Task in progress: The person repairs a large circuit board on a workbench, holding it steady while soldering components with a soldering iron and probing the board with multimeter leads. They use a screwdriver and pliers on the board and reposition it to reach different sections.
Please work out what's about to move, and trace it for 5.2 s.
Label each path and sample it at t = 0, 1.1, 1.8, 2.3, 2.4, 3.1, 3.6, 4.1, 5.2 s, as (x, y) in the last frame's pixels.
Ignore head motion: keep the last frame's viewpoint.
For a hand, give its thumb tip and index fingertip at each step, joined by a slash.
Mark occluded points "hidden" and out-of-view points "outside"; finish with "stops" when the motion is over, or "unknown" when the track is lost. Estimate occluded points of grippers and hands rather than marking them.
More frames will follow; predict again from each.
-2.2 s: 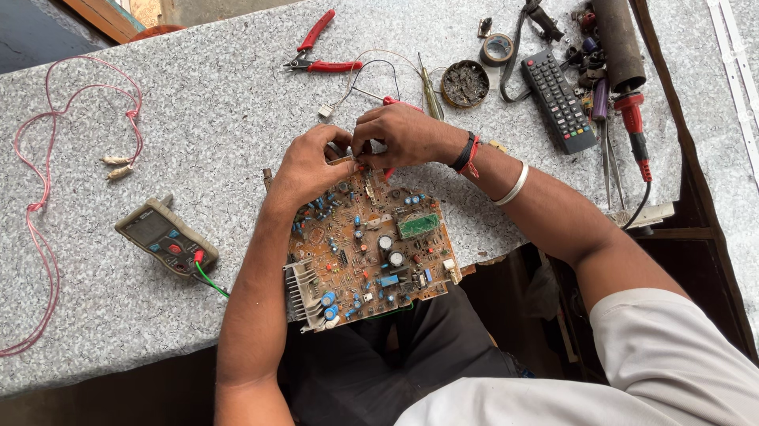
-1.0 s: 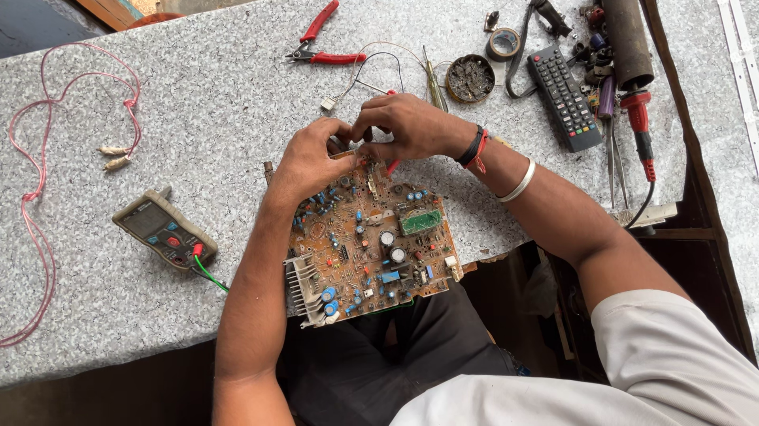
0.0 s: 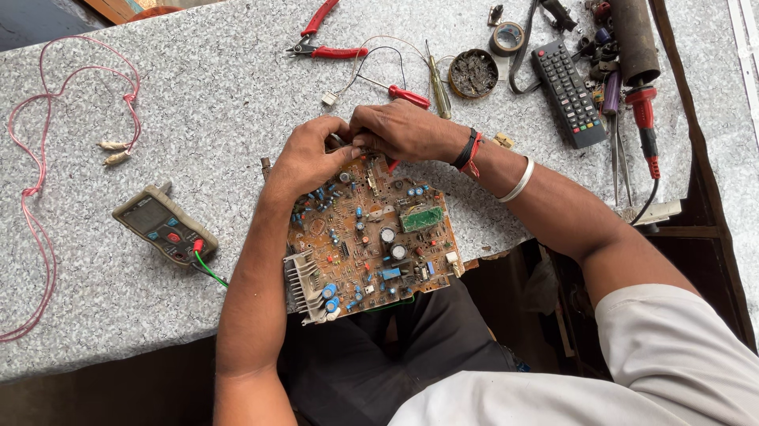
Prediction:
left hand: (360, 152)/(350, 140) (356, 149)/(351, 142) (354, 149)/(350, 143) (353, 147)/(349, 141) (352, 147)/(348, 141) (353, 149)/(349, 142) (354, 149)/(350, 142) (352, 148)/(346, 144) (343, 152)/(338, 146)
right hand: (356, 144)/(361, 131) (370, 151)/(365, 143) (367, 153)/(366, 143) (366, 155)/(367, 142) (363, 154)/(370, 141) (361, 152)/(376, 141) (363, 151)/(375, 139) (367, 149)/(371, 136) (350, 158)/(362, 142)

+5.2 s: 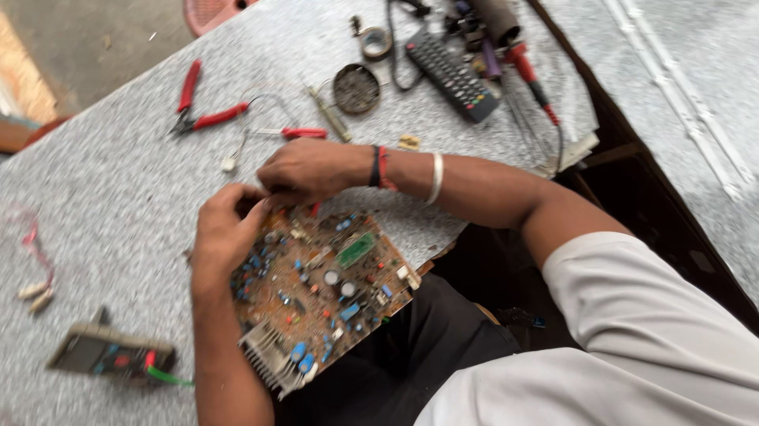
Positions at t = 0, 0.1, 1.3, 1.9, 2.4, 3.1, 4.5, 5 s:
left hand: (267, 203)/(261, 198) (271, 202)/(264, 196) (276, 194)/(268, 185) (278, 193)/(269, 187) (287, 195)/(277, 186) (281, 189)/(274, 184) (260, 179)/(250, 169) (240, 181)/(225, 167)
right hand: (273, 210)/(280, 189) (276, 207)/(280, 188) (281, 197)/(281, 185) (283, 193)/(280, 184) (287, 177)/(282, 173) (286, 176)/(277, 172) unknown

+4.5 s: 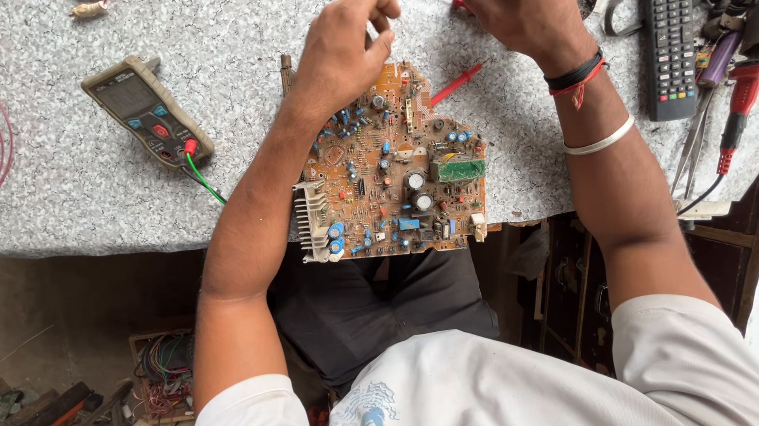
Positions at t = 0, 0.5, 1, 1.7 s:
red-handled screwdriver: (458, 4) hidden hidden (436, 12)
left hand: (390, 35)/(390, 16) (362, 24)/outside (421, 67)/(407, 43) (417, 82)/(397, 61)

